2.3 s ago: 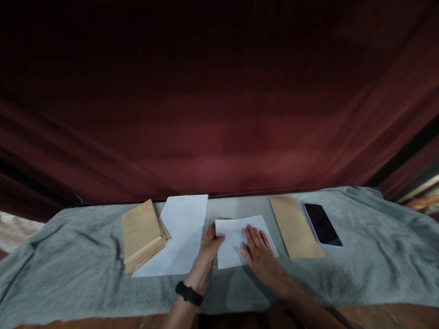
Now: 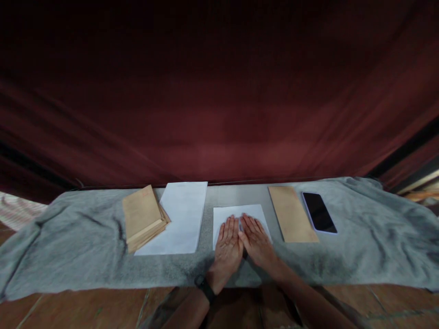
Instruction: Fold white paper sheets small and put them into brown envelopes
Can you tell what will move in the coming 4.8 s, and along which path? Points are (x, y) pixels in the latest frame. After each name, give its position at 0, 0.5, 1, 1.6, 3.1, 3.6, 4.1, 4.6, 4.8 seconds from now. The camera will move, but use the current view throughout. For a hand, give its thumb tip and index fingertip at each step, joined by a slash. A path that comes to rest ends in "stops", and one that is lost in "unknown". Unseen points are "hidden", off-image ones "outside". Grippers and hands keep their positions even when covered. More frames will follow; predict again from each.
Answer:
left hand: (237, 239)/(239, 221) (231, 233)/(223, 217) (236, 226)/(233, 210) (234, 222)/(235, 209) (227, 222)/(221, 209) (238, 227)/(236, 211) (247, 227)/(245, 213) (245, 223)/(244, 209) (247, 233)/(247, 217)
right hand: (241, 235)/(239, 220) (250, 232)/(254, 215) (246, 222)/(247, 210) (240, 220)/(240, 208) (240, 234)/(240, 216) (251, 231)/(251, 214) (251, 231)/(250, 215) (252, 231)/(250, 215) (255, 230)/(251, 216)

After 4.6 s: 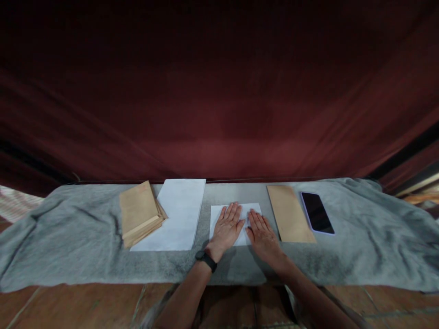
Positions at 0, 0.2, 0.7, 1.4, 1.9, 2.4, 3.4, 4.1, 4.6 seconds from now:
left hand: (242, 222)/(242, 207) (244, 231)/(244, 215) (248, 260)/(251, 236) (251, 274)/(254, 244) unknown
right hand: (249, 230)/(248, 214) (252, 229)/(248, 215) (257, 226)/(248, 215) (242, 223)/(238, 210) (251, 220)/(252, 204) (250, 235)/(247, 218) (241, 268)/(241, 246) (247, 261)/(242, 242) (251, 250)/(255, 228)

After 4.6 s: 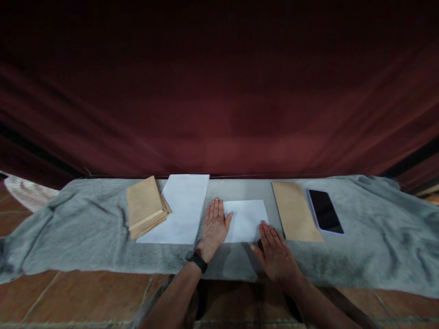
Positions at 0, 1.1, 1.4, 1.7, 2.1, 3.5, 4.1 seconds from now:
left hand: (230, 215)/(221, 200) (231, 218)/(226, 204) (231, 217)/(220, 204) (229, 218)/(214, 206) (237, 221)/(235, 206) (227, 217)/(220, 204) unknown
right hand: (254, 246)/(259, 225) (247, 217)/(252, 203) (250, 219)/(258, 204) (254, 222)/(264, 206) (246, 221)/(247, 205) (252, 218)/(260, 205) (262, 220)/(265, 210)

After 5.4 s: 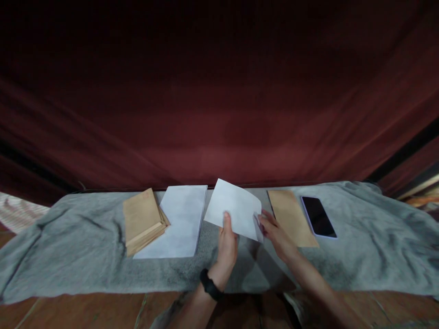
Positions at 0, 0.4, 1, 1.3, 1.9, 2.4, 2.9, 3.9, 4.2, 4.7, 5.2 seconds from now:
folded white paper sheet: (235, 209) (242, 226) (242, 233) stops
left hand: (228, 214)/(237, 211) (219, 226)/(213, 214) (215, 239)/(219, 224) (237, 236)/(239, 219) (234, 230)/(232, 214) (228, 229)/(221, 215) (238, 237)/(238, 220) (238, 232)/(240, 218) (237, 230)/(233, 215) (235, 231)/(224, 216) (237, 231)/(232, 216)
right hand: (261, 217)/(260, 210) (264, 226)/(264, 212) (266, 231)/(264, 219) (248, 227)/(246, 215) (244, 232)/(245, 217) (250, 232)/(257, 215) (246, 236)/(245, 220) (243, 237)/(241, 222) (244, 237)/(245, 219) (248, 237)/(255, 218) (250, 237)/(255, 218)

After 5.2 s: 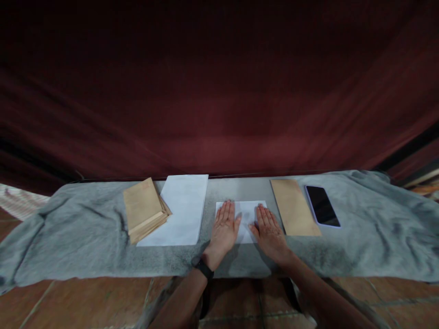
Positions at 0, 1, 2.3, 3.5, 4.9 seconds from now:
left hand: (239, 220)/(234, 205) (256, 216)/(253, 203) (243, 219)/(230, 205) (242, 222)/(241, 208) (231, 219)/(220, 206)
right hand: (251, 226)/(257, 208) (257, 232)/(258, 214) (249, 221)/(254, 205) (248, 232)/(243, 216) (256, 224)/(263, 206)

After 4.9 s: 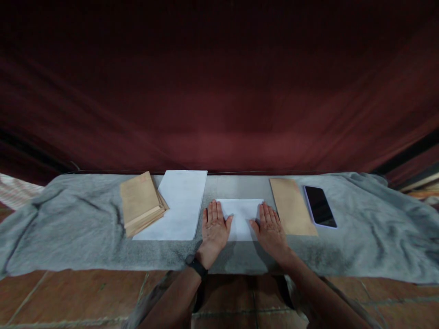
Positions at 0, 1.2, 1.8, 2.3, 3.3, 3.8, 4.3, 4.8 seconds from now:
left hand: (229, 216)/(218, 203) (236, 217)/(236, 202) (236, 216)/(227, 202) (230, 217)/(220, 203) (238, 228)/(240, 214) (238, 230)/(237, 217) (237, 232)/(235, 215) (236, 233)/(232, 216)
right hand: (253, 222)/(261, 204) (242, 218)/(242, 205) (248, 218)/(253, 203) (250, 219)/(259, 202) (241, 222)/(240, 210) (240, 224)/(240, 210) (245, 225)/(247, 210) (247, 228)/(249, 212)

